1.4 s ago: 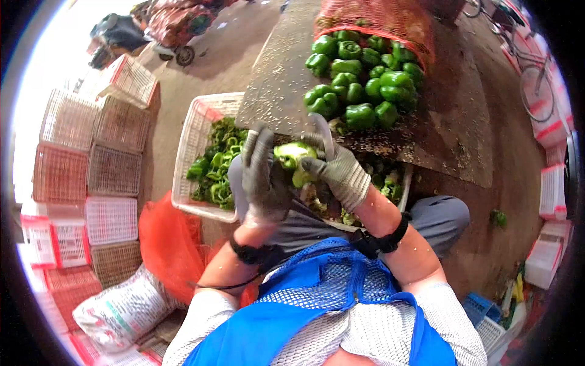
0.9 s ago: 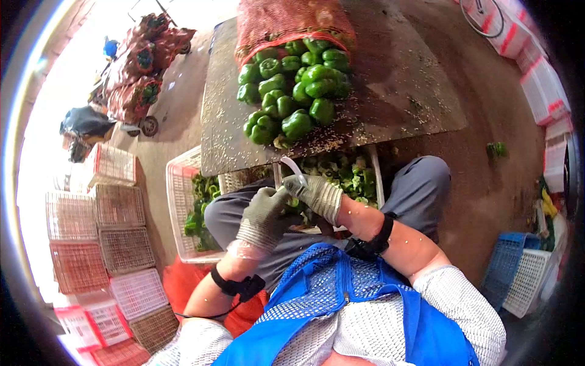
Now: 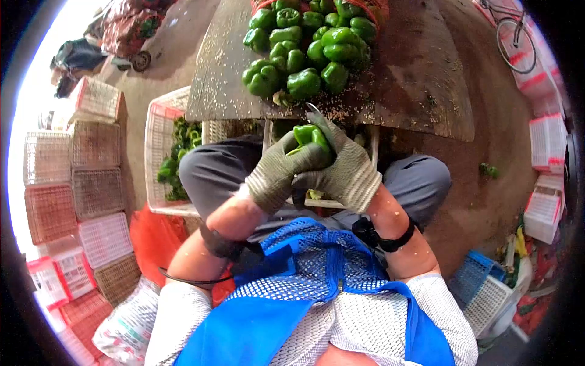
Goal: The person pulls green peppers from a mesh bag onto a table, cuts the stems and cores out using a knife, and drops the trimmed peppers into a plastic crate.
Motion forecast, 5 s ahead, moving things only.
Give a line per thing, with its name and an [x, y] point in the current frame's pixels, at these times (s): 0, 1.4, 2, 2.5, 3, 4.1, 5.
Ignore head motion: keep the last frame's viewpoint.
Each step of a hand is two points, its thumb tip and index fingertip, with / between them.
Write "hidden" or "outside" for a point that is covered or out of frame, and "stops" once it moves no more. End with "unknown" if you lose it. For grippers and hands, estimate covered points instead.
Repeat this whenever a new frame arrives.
curved knife: [322, 121] [370, 160] [301, 147] [334, 146] [448, 189] [446, 169] [444, 182]
green pepper: [310, 144] [340, 202] [283, 187] hidden hidden hidden hidden
left hand: [323, 149]/[324, 138] [302, 241]/[313, 218] [290, 213]/[280, 180] [195, 162]/[180, 149] [300, 128]/[296, 120] [323, 131]/[326, 125] [347, 149]/[348, 140]
right hand: [292, 184]/[310, 114] [339, 202]/[335, 166] [281, 158]/[284, 142] [314, 151]/[309, 142] [433, 187]/[425, 174] [434, 169]/[422, 160] [429, 182]/[419, 171]

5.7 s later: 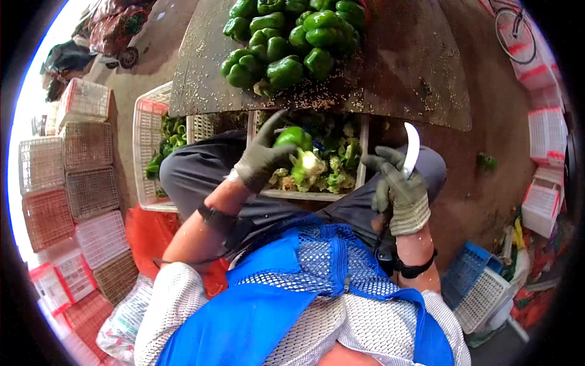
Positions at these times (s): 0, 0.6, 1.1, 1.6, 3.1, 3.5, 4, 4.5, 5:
curved knife: [409, 163] [383, 143] [376, 131] [332, 148] [325, 158] [344, 189] [342, 163] [339, 134] [307, 141]
round green pepper: [292, 144] [339, 148] [326, 141] [277, 116] [301, 168] [317, 203] [358, 180] [310, 157] [281, 159]
left hand: [297, 144]/[291, 114] [340, 180]/[327, 118] [336, 175]/[323, 113] [296, 152]/[272, 87] [310, 205]/[295, 152] [305, 234]/[327, 193] [211, 187]/[238, 162] [180, 163]/[170, 147] [277, 171]/[282, 159]
right hand: [387, 163]/[378, 152] [345, 154]/[352, 127] [340, 141]/[336, 121] [307, 169]/[308, 132] [290, 200]/[310, 138] [311, 232]/[314, 182] [344, 195]/[348, 165] [289, 178]/[307, 128] [270, 185]/[282, 128]

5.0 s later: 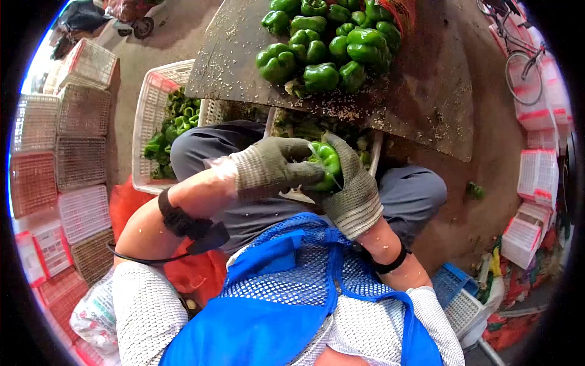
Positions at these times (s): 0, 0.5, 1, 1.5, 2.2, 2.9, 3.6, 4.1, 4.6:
curved knife: [353, 154] [323, 155] [361, 154] [396, 155] [381, 151] [365, 132] [352, 153] [322, 147] [390, 152]
round green pepper: [324, 166] [324, 179] [331, 166] [371, 165] hidden hidden hidden hidden hidden
large green pepper: [276, 62] [276, 62] [276, 62] [276, 62] [276, 62] [291, 103] [352, 129] [350, 87] [318, 116]
left hand: [321, 177]/[322, 165] [317, 187]/[323, 176] [322, 143]/[324, 141] [358, 196]/[368, 167] [257, 84]/[228, 54] [273, 111]/[283, 72] [342, 175]/[365, 100] [362, 101]/[314, 44] [296, 73]/[329, 91]
right hand: [305, 189]/[332, 137] [313, 196]/[326, 148] [321, 174]/[339, 144] [354, 190]/[367, 136] [348, 162]/[346, 145] [333, 145]/[343, 114] [337, 175]/[334, 155] [316, 157]/[310, 153] [353, 160]/[372, 125]

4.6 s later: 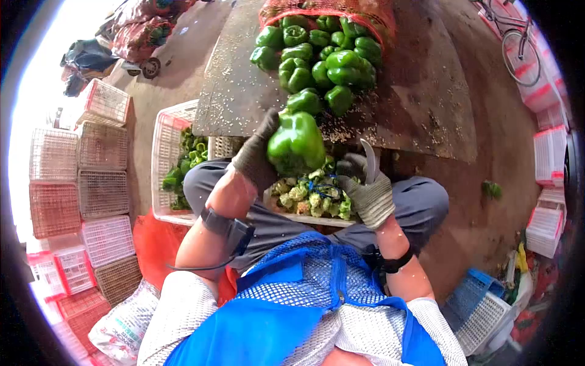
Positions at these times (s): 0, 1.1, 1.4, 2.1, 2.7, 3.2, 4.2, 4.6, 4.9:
curved knife: [370, 167] [360, 147] [394, 152] [382, 153] [372, 154] [371, 173] [404, 141] [395, 144] [329, 128]
large green pepper: [296, 144] [342, 152] [364, 174] [359, 168] [345, 163] [353, 179] [375, 164] [365, 168] [313, 169]
green pepper half: hidden hidden [316, 167] [210, 129] [251, 100] stops
left hand: [270, 110]/[305, 119] [312, 125]/[337, 131] [295, 133]/[332, 139] [202, 120]/[211, 117] [331, 186]/[336, 149] [348, 217]/[365, 191] [333, 186]/[333, 154] [321, 189]/[322, 150] [284, 203]/[292, 185]
right hand: [334, 179]/[352, 144] [332, 170]/[350, 137] [360, 178]/[361, 148] [377, 166]/[353, 147] [345, 176]/[355, 139] [342, 190]/[360, 150] [387, 160]/[373, 144] [380, 160]/[362, 147] [330, 153]/[311, 143]

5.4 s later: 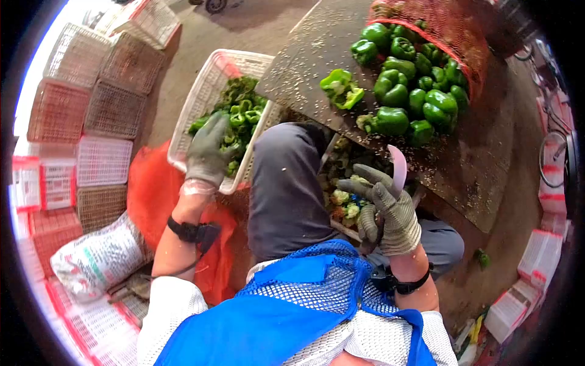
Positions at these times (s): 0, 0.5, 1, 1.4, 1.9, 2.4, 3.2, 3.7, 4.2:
curved knife: [399, 176] [426, 191] [441, 188] [461, 221] [470, 219] [381, 184] [446, 198] [435, 213] [410, 217]
green pepper half: [342, 89] [344, 89] [403, 174] [428, 200] [442, 213] [217, 138] hidden hidden hidden
green bell pepper: [390, 121] [390, 121] [390, 121] [390, 121] [390, 121] [390, 121] [405, 147] [411, 192] [439, 193]
left hand: [231, 148]/[227, 119] [345, 88]/[341, 88] [398, 185]/[413, 170] [423, 221]/[435, 209] [409, 239]/[440, 214] [229, 166]/[223, 148] [407, 157]/[418, 139] [430, 205]/[425, 165] [448, 230]/[459, 177]
right hand: [378, 179]/[361, 169] [404, 189]/[397, 179] [407, 207]/[440, 163] [431, 231]/[456, 189] [466, 227]/[461, 193] [356, 204]/[358, 161] [431, 196]/[424, 186] [420, 222]/[423, 201] [398, 224]/[394, 218]

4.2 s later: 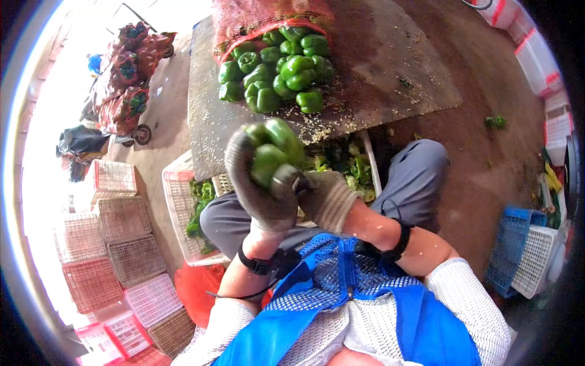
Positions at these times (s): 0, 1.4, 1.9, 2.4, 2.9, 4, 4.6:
curved knife: [302, 180] [335, 156] [238, 175] [175, 189] hidden [236, 151] [279, 126]
green bell pepper: [272, 151] [308, 188] [256, 171] [215, 271] [177, 246] [229, 167] [261, 150]
green pepper half: hidden hidden [331, 163] [187, 210] [176, 219] [178, 210] hidden
left hand: [298, 169]/[252, 133] [269, 177]/[309, 161] [234, 172]/[259, 154] [192, 263]/[211, 246] [171, 248]/[170, 237] [208, 169]/[212, 174] [241, 176]/[241, 158]
right hand: [289, 195]/[290, 192] [312, 198]/[307, 165] [319, 168]/[310, 149] [189, 220]/[180, 199] [183, 238]/[179, 220] [220, 169]/[225, 144] [264, 130]/[255, 126]

